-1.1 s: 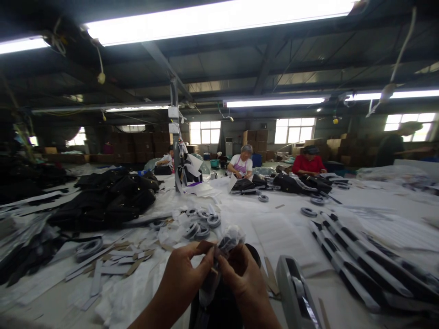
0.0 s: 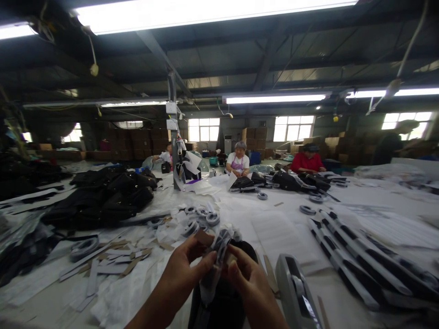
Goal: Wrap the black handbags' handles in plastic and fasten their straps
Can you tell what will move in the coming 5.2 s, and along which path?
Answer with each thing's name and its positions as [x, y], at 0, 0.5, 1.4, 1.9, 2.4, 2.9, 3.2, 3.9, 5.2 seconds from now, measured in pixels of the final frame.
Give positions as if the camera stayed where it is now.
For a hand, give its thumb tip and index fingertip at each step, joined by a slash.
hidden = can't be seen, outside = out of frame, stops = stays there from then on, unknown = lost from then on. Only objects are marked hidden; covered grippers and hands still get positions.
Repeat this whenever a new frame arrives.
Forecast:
black handbag with plastic-wrapped strap: [223, 291] [221, 296] [214, 297] [217, 289] [222, 284] [220, 290] [219, 291] [222, 294] [231, 299]
brown and white cardboard strip: [207, 240] [200, 248] [203, 244] [215, 252] [213, 252] [207, 244] [207, 242] [214, 257] [219, 266]
left hand: [218, 252]/[216, 239] [218, 256]/[217, 240] [213, 252]/[215, 235] [205, 244]/[203, 229] [216, 251]/[212, 232] [213, 254]/[215, 233] [216, 255]/[217, 235] [218, 260]/[220, 243] [211, 280]/[216, 246]
right hand: [232, 262]/[217, 243] [224, 260]/[218, 256] [228, 265]/[227, 257] [255, 257]/[255, 260] [239, 248]/[224, 260] [224, 255]/[212, 248] [220, 259]/[214, 248] [221, 261]/[218, 256] [231, 257]/[220, 264]

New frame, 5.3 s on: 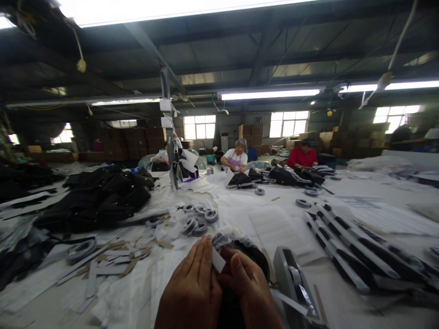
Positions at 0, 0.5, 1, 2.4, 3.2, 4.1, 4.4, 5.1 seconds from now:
black handbag with plastic-wrapped strap: [230, 292] [226, 297] [223, 288] [238, 282] [235, 297] [215, 303] [214, 307] [225, 307]
brown and white cardboard strip: [217, 260] [215, 254] [212, 254] [219, 253] [225, 263] [212, 266] [213, 267] [216, 273]
piece of clear tape: hidden hidden hidden hidden [271, 315] [220, 276] [218, 276] [222, 277]
left hand: [210, 274]/[214, 242] [217, 254]/[216, 239] [212, 247]/[206, 234] [222, 248]/[211, 237] [227, 259]/[216, 243] [216, 269]/[213, 252] [219, 273]/[215, 255] [217, 275]/[214, 257]
right hand: [231, 254]/[218, 255] [219, 256]/[218, 256] [312, 293]/[316, 305] unknown

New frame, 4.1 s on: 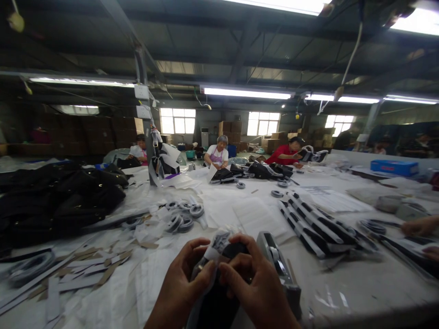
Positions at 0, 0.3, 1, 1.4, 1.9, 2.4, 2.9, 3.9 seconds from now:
black handbag with plastic-wrapped strap: [217, 288] [217, 291] [226, 289] [229, 289] [230, 294] [229, 289] [227, 293] [218, 256]
brown and white cardboard strip: [212, 255] [213, 256] [215, 261] [224, 270] [221, 265] [221, 268] [216, 266] [225, 190]
piece of clear tape: [221, 262] [219, 263] [221, 264] [229, 274] hidden hidden hidden hidden
left hand: [216, 257]/[209, 243] [219, 260]/[212, 245] [218, 262]/[211, 247] [225, 271]/[218, 254] [224, 267]/[215, 250] [223, 274]/[217, 257] [217, 270]/[214, 257] [200, 276]/[203, 259]
right hand: [220, 263]/[228, 244] [222, 265]/[230, 253] [223, 267]/[218, 260] [222, 266]/[219, 256] [231, 274]/[225, 278] [215, 268]/[211, 256] [233, 258]/[217, 257] [226, 181]/[223, 192]

